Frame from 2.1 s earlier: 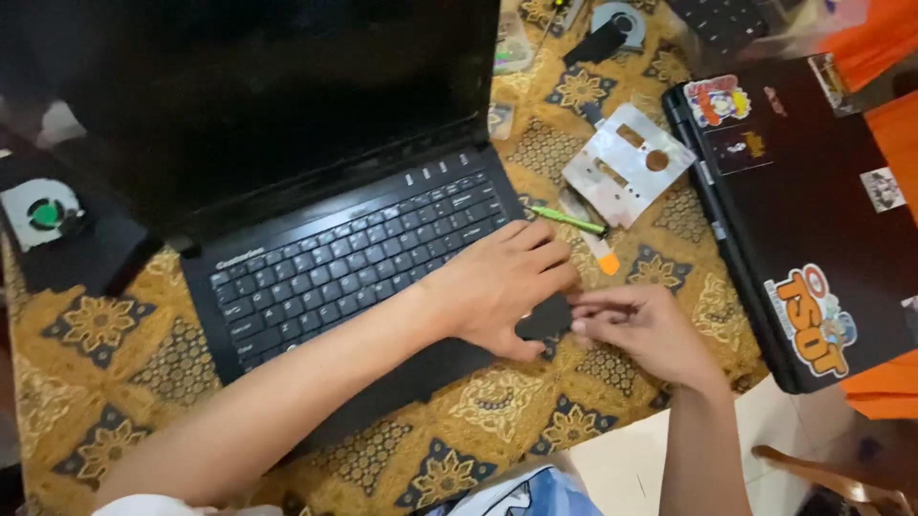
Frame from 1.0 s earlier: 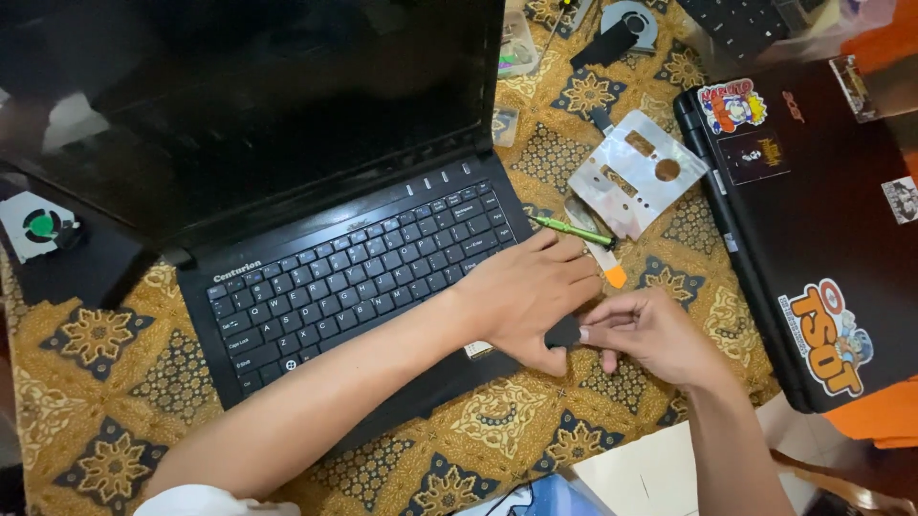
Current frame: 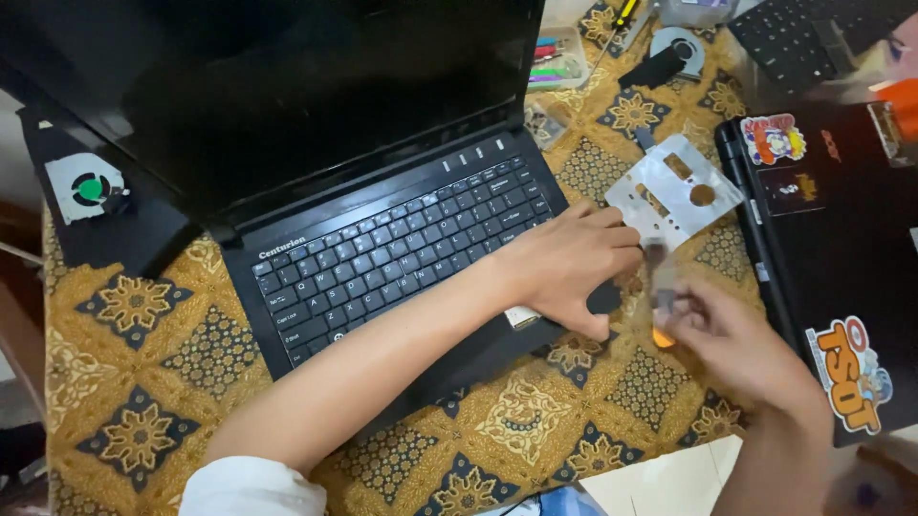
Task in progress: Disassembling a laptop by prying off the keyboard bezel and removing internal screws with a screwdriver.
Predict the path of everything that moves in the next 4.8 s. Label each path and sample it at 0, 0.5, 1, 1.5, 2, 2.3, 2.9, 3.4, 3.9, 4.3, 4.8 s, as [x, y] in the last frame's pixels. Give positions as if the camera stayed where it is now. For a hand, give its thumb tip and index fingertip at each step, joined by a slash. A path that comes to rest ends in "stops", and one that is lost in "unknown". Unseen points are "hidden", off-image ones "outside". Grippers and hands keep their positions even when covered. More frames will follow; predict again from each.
black Centurion laptop: [373, 186] [373, 186] [373, 186] [373, 186] [373, 186] [373, 186] [373, 186] [373, 186] [373, 186] [374, 195] [381, 216]
orange-tipped metal pry tool: [660, 294] [667, 285] [656, 324] [628, 339] [648, 347] [609, 364] [586, 368] [481, 423] [522, 407] [659, 359] [650, 336]
left hand: [605, 333]/[608, 281] [624, 301]/[606, 275] [616, 309]/[606, 277] [621, 312]/[606, 282] [617, 291]/[607, 289] [618, 294]/[605, 287] [619, 298]/[601, 283] [618, 326]/[611, 279] [616, 327]/[610, 284] [638, 359]/[617, 315] [624, 362]/[609, 367]
right hand: [660, 323]/[648, 306] [643, 311]/[692, 275] [653, 334]/[674, 334] [625, 349]/[617, 314] [642, 345]/[641, 319] [600, 356]/[597, 329] [579, 365]/[582, 337] [475, 420]/[476, 387] [526, 392]/[524, 366] [648, 360]/[640, 332] [636, 347]/[616, 319]

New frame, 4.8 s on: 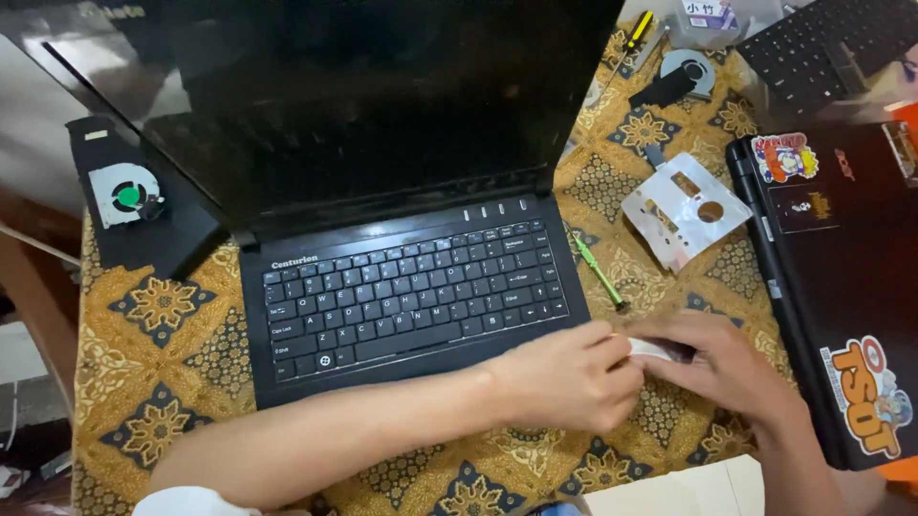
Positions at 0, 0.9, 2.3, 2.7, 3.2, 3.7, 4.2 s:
orange-tipped metal pry tool: [653, 348] [591, 239] [592, 253] [523, 345] [371, 418] [428, 490] [418, 482]
left hand: [629, 376]/[614, 380] [633, 383]/[607, 408] [613, 391]/[597, 409] [379, 469]/[344, 399] [361, 404]/[379, 392] [448, 489]/[445, 476] [439, 472]/[439, 466]
right hand: [642, 362]/[623, 333] [579, 241]/[569, 206] [574, 262]/[589, 267] [503, 359]/[523, 358] [402, 448]/[395, 400] [485, 435]/[479, 391] [487, 440]/[475, 401]

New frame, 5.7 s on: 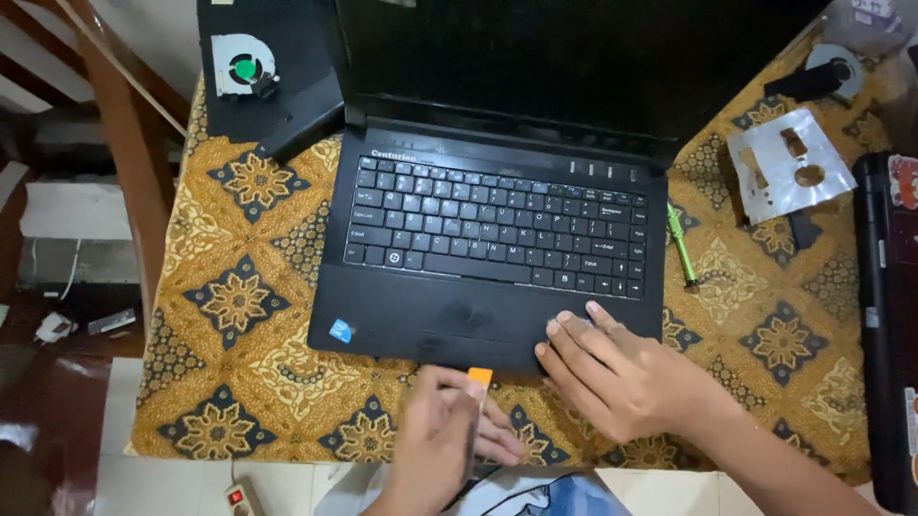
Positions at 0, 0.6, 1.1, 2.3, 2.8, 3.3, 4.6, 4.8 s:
orange-tipped metal pry tool: [473, 416] [362, 403] [282, 366] [273, 328] [277, 329] [294, 306] [353, 284] [463, 317]
left hand: [473, 385]/[477, 392] [364, 366]/[346, 379] [291, 345]/[315, 313] [330, 353]/[312, 257] [338, 360]/[315, 256] [383, 356]/[307, 256] [360, 286]/[375, 282] [461, 326]/[461, 319]
right hand: [547, 382]/[541, 354] [554, 381]/[541, 357] [552, 381]/[539, 356] [556, 380]/[547, 351] [558, 385]/[551, 353] [561, 382]/[556, 350] [576, 351]/[578, 335] [580, 299]/[585, 278]

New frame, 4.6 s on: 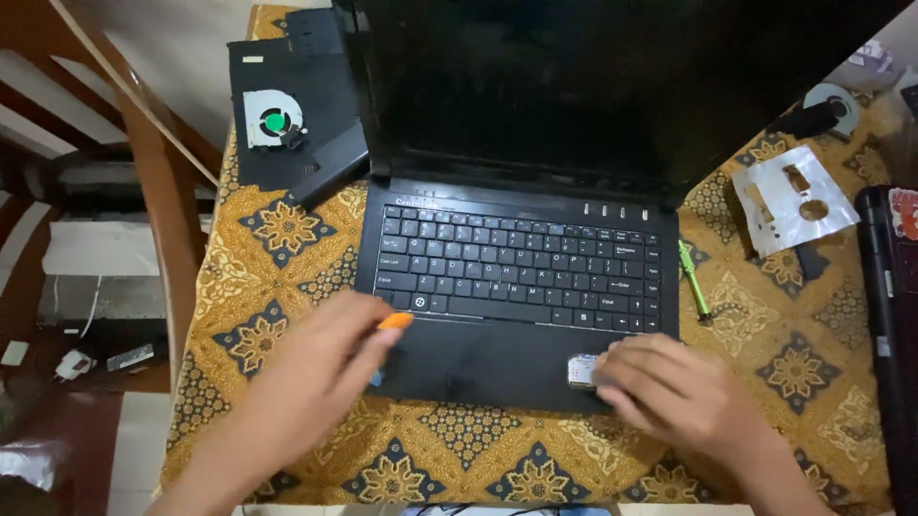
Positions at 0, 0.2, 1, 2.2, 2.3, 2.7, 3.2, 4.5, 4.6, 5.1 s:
orange-tipped metal pry tool: [382, 330] [487, 358] [496, 366] stops
green screwdriver: [693, 280] [693, 280] [693, 280] [615, 262] [613, 256] [595, 240] [594, 235] [592, 241] [591, 256] [597, 273]
left hand: [391, 335]/[403, 329] [486, 369]/[486, 361] [542, 309]/[531, 227] [566, 318]/[558, 230] [566, 318]/[556, 228] [565, 320]/[557, 228] [566, 319]/[558, 226] [568, 323]/[558, 224] stops
right hand: [598, 391]/[600, 376] [601, 341]/[605, 320] [592, 260]/[600, 228] [629, 253]/[618, 237] [630, 248]/[619, 231] [619, 233]/[600, 216] [622, 225]/[600, 216] [628, 255]/[603, 230] [630, 283]/[604, 243] [603, 267]/[595, 283]

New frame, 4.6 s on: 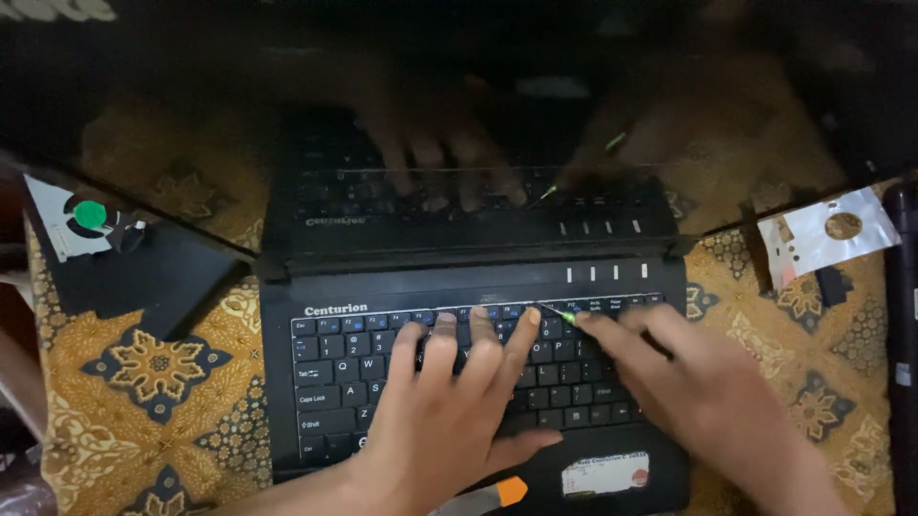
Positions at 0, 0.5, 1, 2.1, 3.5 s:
green screwdriver: [574, 320] [585, 342] [589, 328] [734, 421] [741, 373]
left hand: [554, 446]/[532, 317] [553, 443]/[531, 317] [519, 356]/[516, 298] [467, 459]/[473, 370] [556, 408]/[507, 317]
right hand: [626, 366]/[591, 317] [592, 352]/[582, 354] [607, 353]/[590, 315] [718, 430]/[699, 414] [759, 345]/[748, 320]

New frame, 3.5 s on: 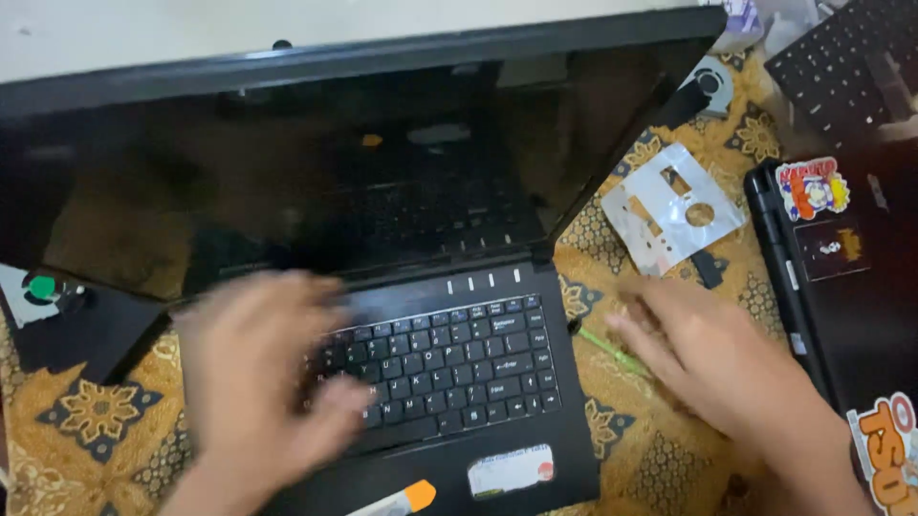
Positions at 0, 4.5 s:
clear plastic box of tools and parts: [853, 115] [792, 190]
left hand: [365, 377]/[356, 315] [389, 452]/[374, 383]
right hand: [612, 319]/[618, 301] outside

